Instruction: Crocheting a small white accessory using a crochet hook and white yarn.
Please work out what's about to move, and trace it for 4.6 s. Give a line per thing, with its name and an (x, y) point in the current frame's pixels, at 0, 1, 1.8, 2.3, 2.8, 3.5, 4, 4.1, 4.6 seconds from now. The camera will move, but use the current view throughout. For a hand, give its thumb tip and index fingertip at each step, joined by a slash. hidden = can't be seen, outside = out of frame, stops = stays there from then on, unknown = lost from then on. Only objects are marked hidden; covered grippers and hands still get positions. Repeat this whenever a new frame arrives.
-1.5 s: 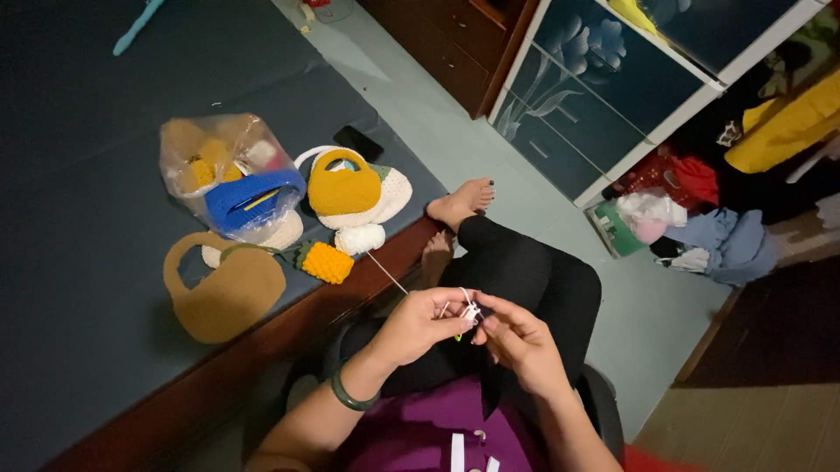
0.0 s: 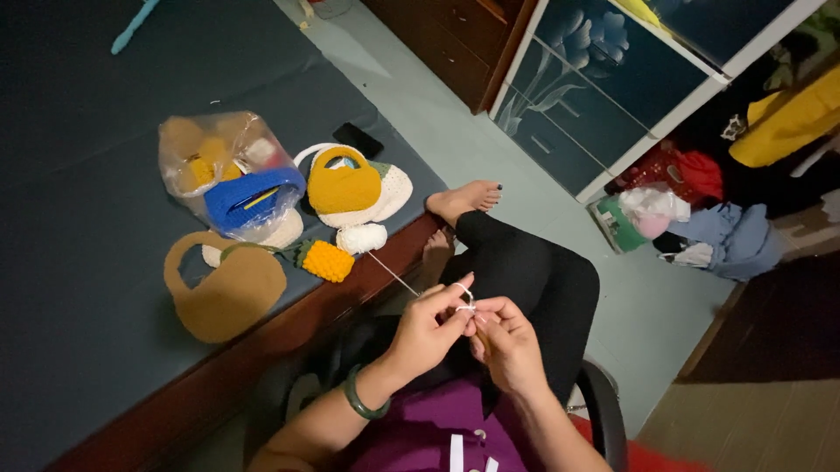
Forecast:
small white crochet piece with green stitch marker: (467, 312) (454, 326) (471, 321) (465, 325) (459, 319) (470, 305) stops
left hand: (466, 311)/(472, 276) (457, 316)/(471, 293) (452, 319)/(472, 294) (466, 323)/(474, 311) (457, 317)/(469, 308) (469, 310)/(476, 283) (470, 313)/(477, 291) stops
right hand: (479, 316)/(473, 309) (482, 333)/(479, 328) (492, 327)/(479, 311) (487, 332)/(474, 315) (490, 337)/(470, 321) (487, 324)/(478, 311) (488, 324)/(478, 315) (488, 328)/(479, 314) (491, 331)/(479, 309)

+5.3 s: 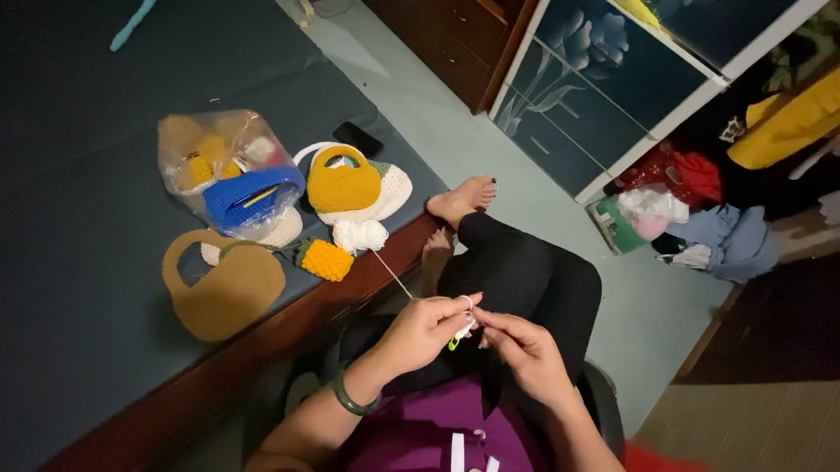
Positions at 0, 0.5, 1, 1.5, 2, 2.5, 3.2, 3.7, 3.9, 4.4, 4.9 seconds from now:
left hand: (467, 317)/(482, 296) (468, 308)/(477, 278) (460, 312)/(473, 293) (454, 324)/(470, 320) (462, 326)/(457, 340) (467, 321)/(470, 322) (466, 320)/(458, 331) (467, 320)/(461, 330) (467, 320)/(460, 332) (462, 320)/(455, 333) (459, 319)/(462, 319)
right hand: (489, 333)/(473, 313) (485, 319)/(485, 307) (484, 326)/(485, 319) (489, 339)/(482, 334) (483, 337)/(473, 319) (489, 334)/(475, 321) (493, 329)/(478, 316) (491, 331)/(477, 317) (491, 332)/(476, 319) (489, 338)/(473, 325) (497, 341)/(472, 317)

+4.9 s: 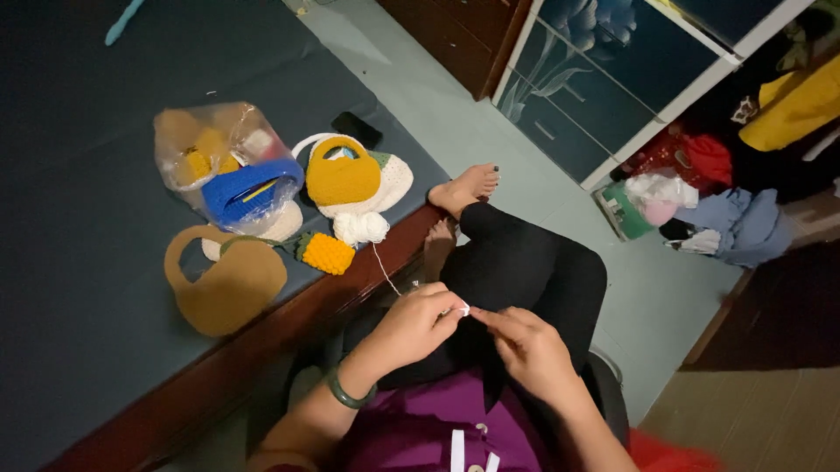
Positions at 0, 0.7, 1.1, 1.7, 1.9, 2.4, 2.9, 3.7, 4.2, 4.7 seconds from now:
yellow-handled crochet hook: hidden hidden hidden hidden hidden hidden hidden (481, 322) (475, 310) (463, 289)
left hand: (459, 312)/(462, 313) (467, 306)/(477, 296) (459, 304)/(466, 308) (458, 314)/(465, 312) (466, 321)/(477, 305) (462, 305)/(479, 282) (465, 304)/(474, 284) (456, 319)/(472, 307) (457, 317)/(464, 311) (450, 306)/(455, 300)
right hand: (499, 334)/(472, 311) (490, 312)/(482, 305) (498, 329)/(478, 307) (492, 326)/(473, 305) (494, 329)/(471, 310) (489, 319)/(476, 299) (486, 313)/(484, 305) (496, 331)/(489, 329) (480, 320)/(483, 314) (467, 291)/(468, 297)

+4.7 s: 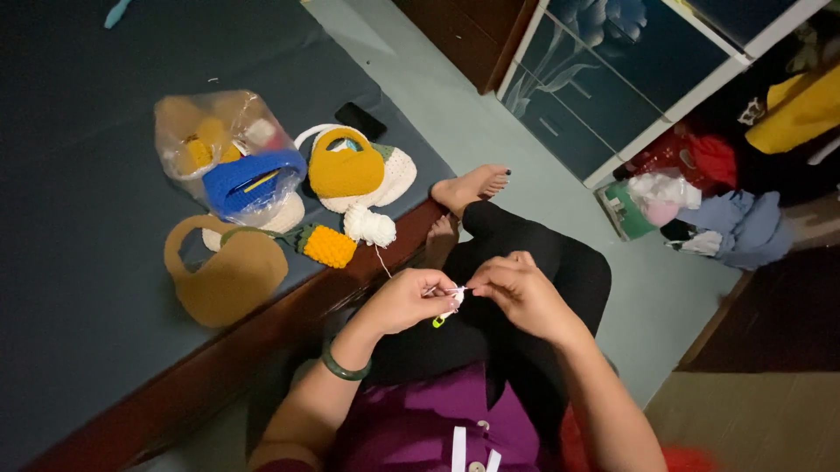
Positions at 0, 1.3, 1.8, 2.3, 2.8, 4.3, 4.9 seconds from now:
yellow-handled crochet hook: (469, 288) (488, 176) (487, 148) (484, 134) (496, 122) (504, 141) (509, 141)
small white crochet piece with green stitch marker: (454, 303) (450, 223) (452, 193) (452, 179) (459, 164) (464, 183) (467, 180)
left hand: (455, 305)/(460, 298) (444, 214)/(450, 223) (445, 183)/(449, 192) (445, 171)/(450, 178) (450, 155)/(458, 162) (459, 172)/(463, 181) (461, 171)/(468, 176)
right hand: (473, 290)/(474, 296) (619, 284)/(632, 273) (560, 200)/(575, 187) (532, 174)/(523, 156) (510, 159)/(510, 157) (463, 193)/(462, 188) (463, 190)/(464, 189)

